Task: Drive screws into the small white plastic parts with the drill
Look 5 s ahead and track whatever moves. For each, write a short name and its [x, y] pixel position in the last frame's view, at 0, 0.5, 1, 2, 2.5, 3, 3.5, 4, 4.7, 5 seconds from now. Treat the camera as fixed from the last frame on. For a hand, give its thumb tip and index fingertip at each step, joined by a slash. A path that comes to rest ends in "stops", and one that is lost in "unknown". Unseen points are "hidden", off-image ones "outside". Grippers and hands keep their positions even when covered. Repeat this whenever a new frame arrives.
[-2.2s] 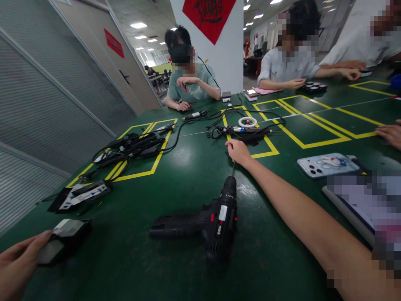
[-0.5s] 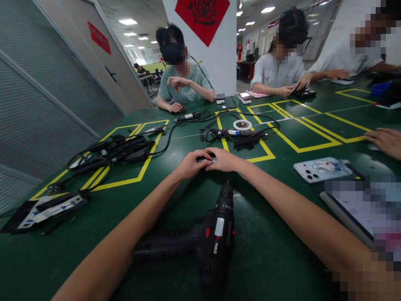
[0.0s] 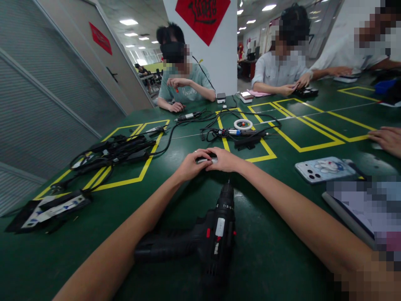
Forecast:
black cordless drill: [207, 239] [207, 239] [207, 239] [207, 239] [207, 239] [210, 236] [143, 196] [155, 198] [158, 190] [160, 195]
left hand: [212, 163]/[212, 161] [211, 163]/[211, 159] [210, 162]/[210, 158] [199, 160]/[198, 152] [201, 255]/[213, 209] [194, 246]/[209, 208] [166, 202]/[166, 186] [170, 210]/[177, 197] [170, 198]/[180, 187] [171, 201]/[182, 193]
right hand: [207, 170]/[203, 153] [207, 170]/[205, 154] [206, 170]/[205, 155] [214, 156]/[215, 141] [234, 156]/[230, 151] [242, 154]/[236, 151] [207, 165]/[211, 150] [207, 157]/[208, 144] stops

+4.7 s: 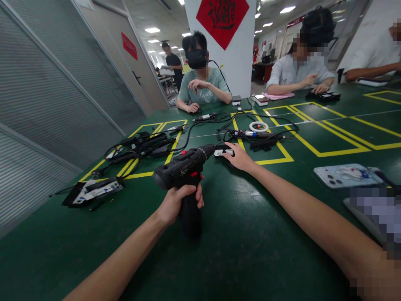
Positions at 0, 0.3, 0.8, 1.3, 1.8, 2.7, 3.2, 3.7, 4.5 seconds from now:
black cordless drill: [187, 179] [189, 184] [189, 186] [190, 186] [189, 186] [190, 185] [194, 180] stops
left hand: [197, 187]/[205, 178] [197, 189]/[206, 184] [198, 193]/[205, 187] [198, 193]/[206, 187] [200, 194]/[206, 188] [199, 192]/[205, 186] [203, 188]/[207, 185] [208, 190]/[210, 186] [208, 189]/[211, 187]

